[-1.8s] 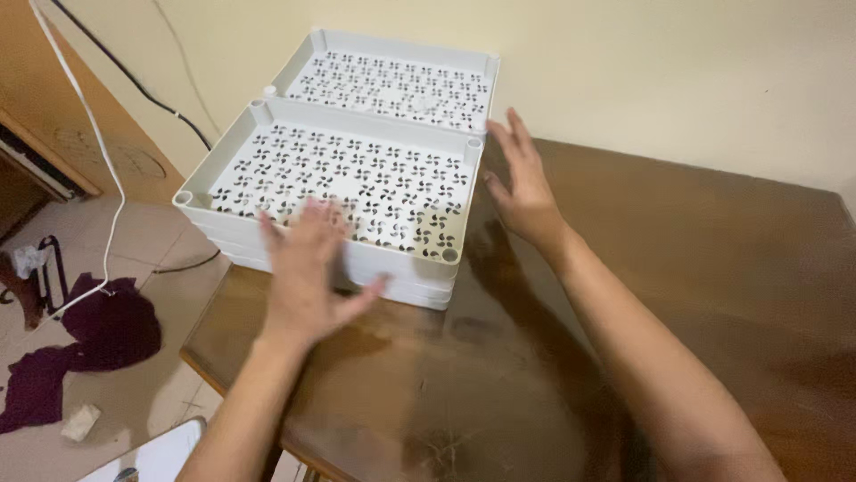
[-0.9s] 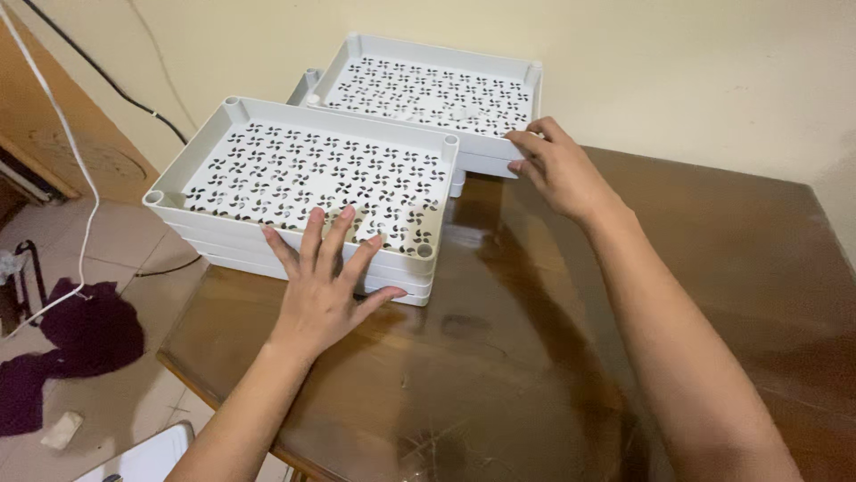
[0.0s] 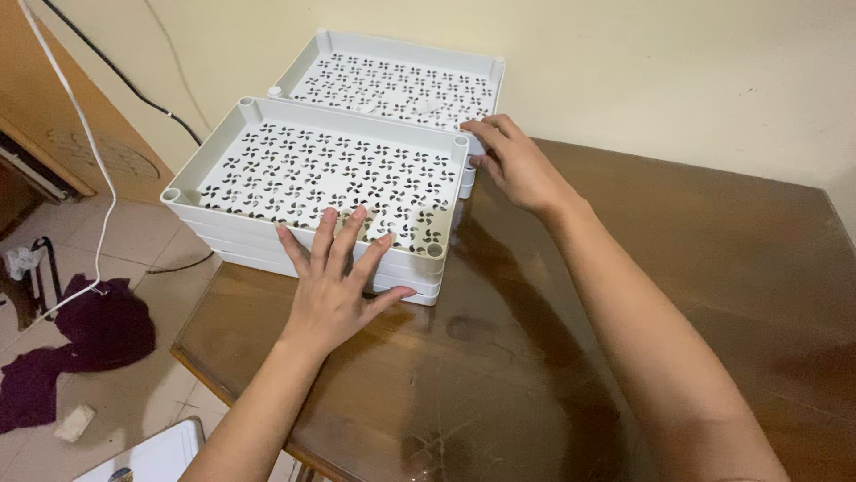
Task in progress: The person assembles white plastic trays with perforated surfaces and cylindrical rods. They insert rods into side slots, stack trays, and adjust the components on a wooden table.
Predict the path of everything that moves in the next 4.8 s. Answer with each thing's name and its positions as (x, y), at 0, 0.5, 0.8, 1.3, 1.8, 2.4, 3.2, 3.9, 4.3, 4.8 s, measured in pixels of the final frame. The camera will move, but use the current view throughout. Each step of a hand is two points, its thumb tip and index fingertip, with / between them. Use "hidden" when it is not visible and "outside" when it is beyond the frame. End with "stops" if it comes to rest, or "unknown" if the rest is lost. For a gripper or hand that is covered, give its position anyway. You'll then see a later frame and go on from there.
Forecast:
tall stack of white perforated trays: (324, 198) (323, 197) (321, 196) (313, 192) (298, 193) (297, 192) (325, 187) (372, 145) (395, 114) (390, 103)
short stack of white perforated trays: (399, 118) (394, 117) (392, 115) (399, 120) (416, 129) (443, 140) (558, 180) (669, 208) (676, 208) (667, 218)
white perforated tray with corner plugs: (392, 83) (388, 82) (386, 80) (390, 82) (406, 84) (433, 87) (572, 113) (712, 139) (721, 137) (693, 148)
left hand: (410, 290)/(389, 233) (410, 289)/(391, 235) (411, 293)/(391, 234) (404, 285)/(381, 232) (392, 281)/(363, 227) (394, 284)/(365, 226) (412, 282)/(387, 225) (460, 226)/(441, 167) (474, 187)/(455, 126) (461, 178)/(439, 110)
right hand: (481, 161)/(464, 127) (470, 162)/(457, 125) (469, 164)/(452, 121) (462, 183)/(500, 111) (461, 182)/(469, 121) (492, 183)/(500, 126) (618, 213)/(642, 159) (752, 251)/(792, 195) (757, 251)/(800, 196) (747, 250)/(787, 199)

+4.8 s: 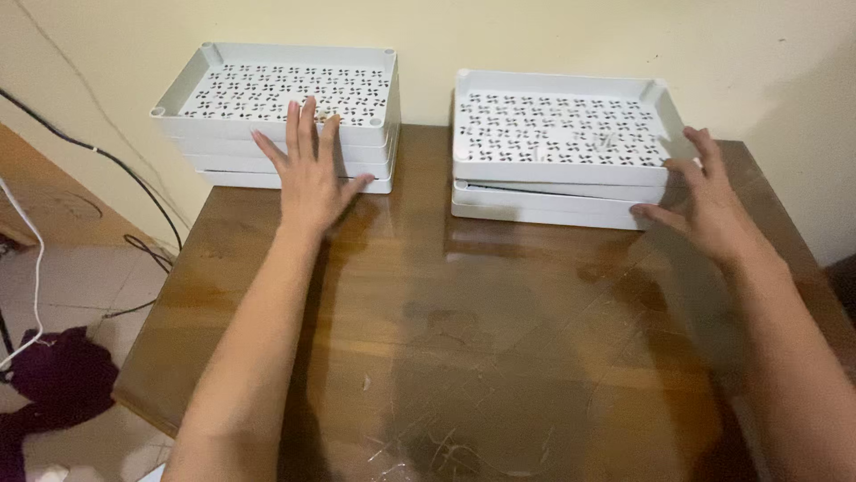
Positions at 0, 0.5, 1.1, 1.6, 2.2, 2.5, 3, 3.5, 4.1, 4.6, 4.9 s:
short stack of white perforated trays: (555, 195) (566, 206) (576, 197) (569, 195) (573, 197) (573, 195) (575, 190) (577, 189) (561, 195) (527, 234) (521, 254)
white perforated tray with corner plugs: (564, 127) (557, 143) (578, 124) (566, 119) (566, 124) (569, 122) (570, 116) (573, 115) (556, 121) (515, 154) (509, 170)
left hand: (369, 182)/(330, 118) (494, 202)/(442, 133) (482, 142)/(458, 114) (479, 139)/(456, 130) (481, 151)/(450, 136) (481, 150)/(452, 136) (480, 146)/(447, 126) (482, 148)/(454, 136) (464, 156)/(438, 126) (420, 200)/(390, 169) (411, 223)/(383, 184)
right hand: (636, 215)/(662, 164) (640, 197)/(666, 168) (657, 176)/(708, 142) (661, 175)/(670, 160) (658, 176)/(670, 161) (663, 175)/(671, 159) (654, 178)/(666, 158) (657, 178)/(669, 157) (635, 188)/(649, 163) (651, 194)/(637, 188) (646, 199)/(636, 195)

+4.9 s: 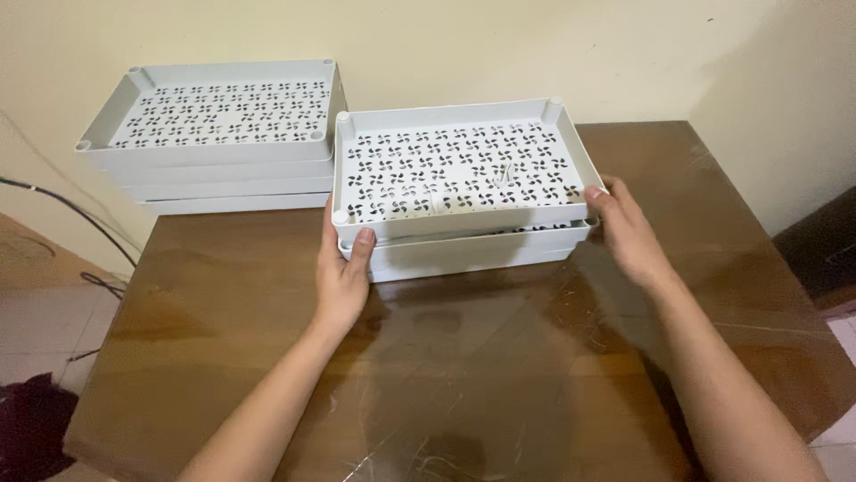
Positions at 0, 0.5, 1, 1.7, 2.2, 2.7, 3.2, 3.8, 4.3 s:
short stack of white perforated trays: (471, 250) (468, 252) (469, 254) (477, 251) (593, 245) (605, 217) stops
white perforated tray with corner plugs: (463, 169) (460, 170) (464, 170) (474, 171) (603, 170) (619, 159) (473, 184) (350, 245) (325, 265)
left hand: (368, 229)/(338, 191) (370, 227)/(334, 186) (380, 232)/(339, 185) (398, 232)/(363, 186) (521, 216)/(477, 162) (522, 209)/(481, 149) (383, 263)/(336, 200) (279, 329)/(213, 277) (265, 340)/(206, 292)
right hand: (597, 187)/(591, 185) (589, 191)/(579, 185) (594, 197)/(588, 177) (604, 192)/(593, 178) (750, 209)/(727, 210) (771, 204)/(763, 189) (617, 204)/(625, 172) (472, 264)/(486, 220) (432, 279)/(444, 242)

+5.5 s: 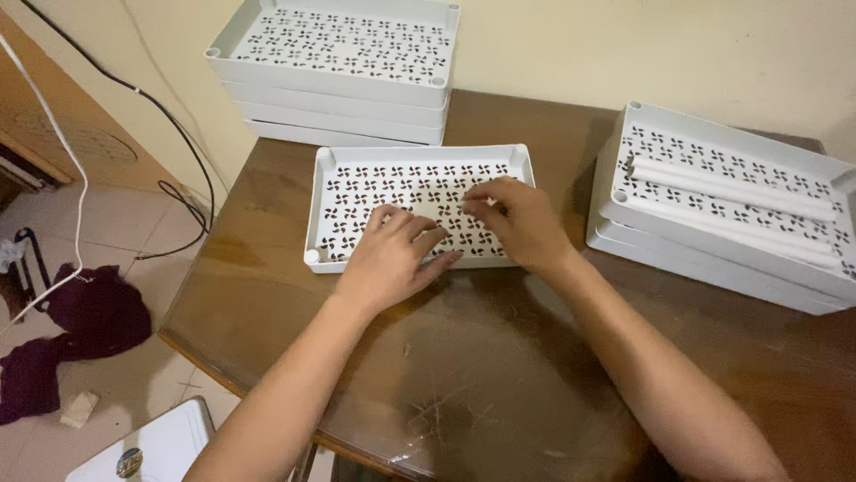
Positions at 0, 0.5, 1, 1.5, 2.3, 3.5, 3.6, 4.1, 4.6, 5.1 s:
small white plastic hook: (468, 206) (493, 248) (481, 258) (493, 249) (490, 262) (491, 265) (490, 265) (493, 264) hidden hidden
small white plastic hook: hidden hidden hidden hidden hidden hidden hidden hidden (411, 228) (391, 242)
left hand: (453, 256)/(441, 237) (465, 269)/(463, 256) (465, 272)/(465, 257) (468, 270)/(464, 259) (469, 270)/(465, 260) (467, 269)/(464, 257) (468, 270)/(466, 257) (452, 264)/(454, 244) (355, 215)/(355, 204) (357, 225)/(357, 213)
right hand: (469, 208)/(467, 202) (508, 265)/(503, 237) (506, 280)/(481, 265) (506, 274)/(492, 257) (502, 263)/(492, 247) (505, 269)/(494, 250) (504, 271)/(493, 253) (500, 277)/(493, 249) (413, 231)/(418, 226) (383, 236)/(399, 233)

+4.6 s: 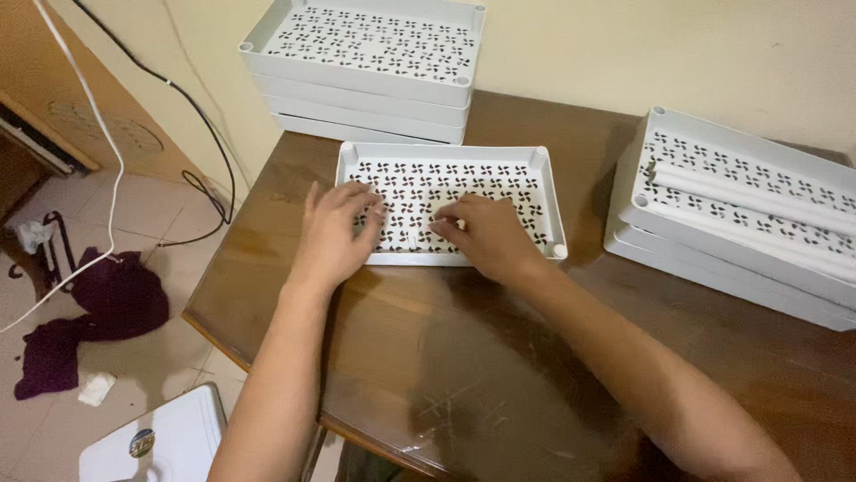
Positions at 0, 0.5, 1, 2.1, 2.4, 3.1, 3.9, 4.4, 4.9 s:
short stack of white perforated trays: (742, 221) (742, 221) (742, 221) (742, 221) (742, 221) (742, 221) (742, 221) (749, 208) (681, 157)
small white plastic hook: (432, 224) (411, 238) (414, 235) (415, 262) (416, 265) (419, 265) (388, 283) (369, 294) (369, 294)
left hand: (377, 210)/(378, 200) (379, 220)/(379, 209) (379, 219)/(377, 210) (392, 229)/(396, 222) (393, 230)/(395, 225) (395, 230)/(395, 223) (528, 283)/(535, 238) (658, 182)/(640, 165) (606, 136)/(576, 117)
right hand: (434, 227)/(438, 222) (403, 231)/(419, 229) (410, 250)/(416, 239) (421, 261)/(411, 248) (422, 268)/(414, 255) (425, 271)/(422, 259) outside outside (830, 190)/(796, 190)

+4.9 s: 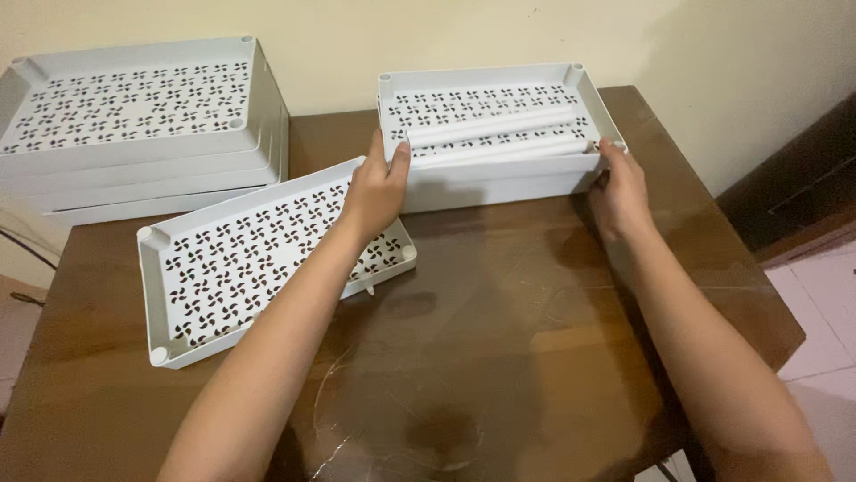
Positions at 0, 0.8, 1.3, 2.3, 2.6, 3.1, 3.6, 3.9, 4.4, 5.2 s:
short stack of white perforated trays: (498, 138) (471, 106) (470, 106) (372, 122) (367, 124) stops
white perforated tray with corner plugs: (272, 261) (272, 261) (272, 261) (220, 304) (227, 301) (277, 274) (325, 262) (336, 249) (338, 255) (366, 236)
left hand: (405, 143)/(380, 127) (385, 130)/(339, 113) (400, 199)/(347, 163) (351, 337)/(352, 302) (355, 340)/(359, 307) (398, 337)/(405, 295) (439, 329)/(434, 299) (397, 332)/(393, 275) (393, 312)/(403, 276) (323, 304)/(319, 269)
right hand: (610, 141)/(592, 145) (577, 104)/(572, 104) (562, 111)/(568, 106) (465, 132)/(494, 116) (467, 142)/(496, 118) (489, 160)/(527, 125) (431, 226)/(446, 194) (445, 234)/(449, 202) (449, 235)/(445, 219) (477, 218)/(472, 220)

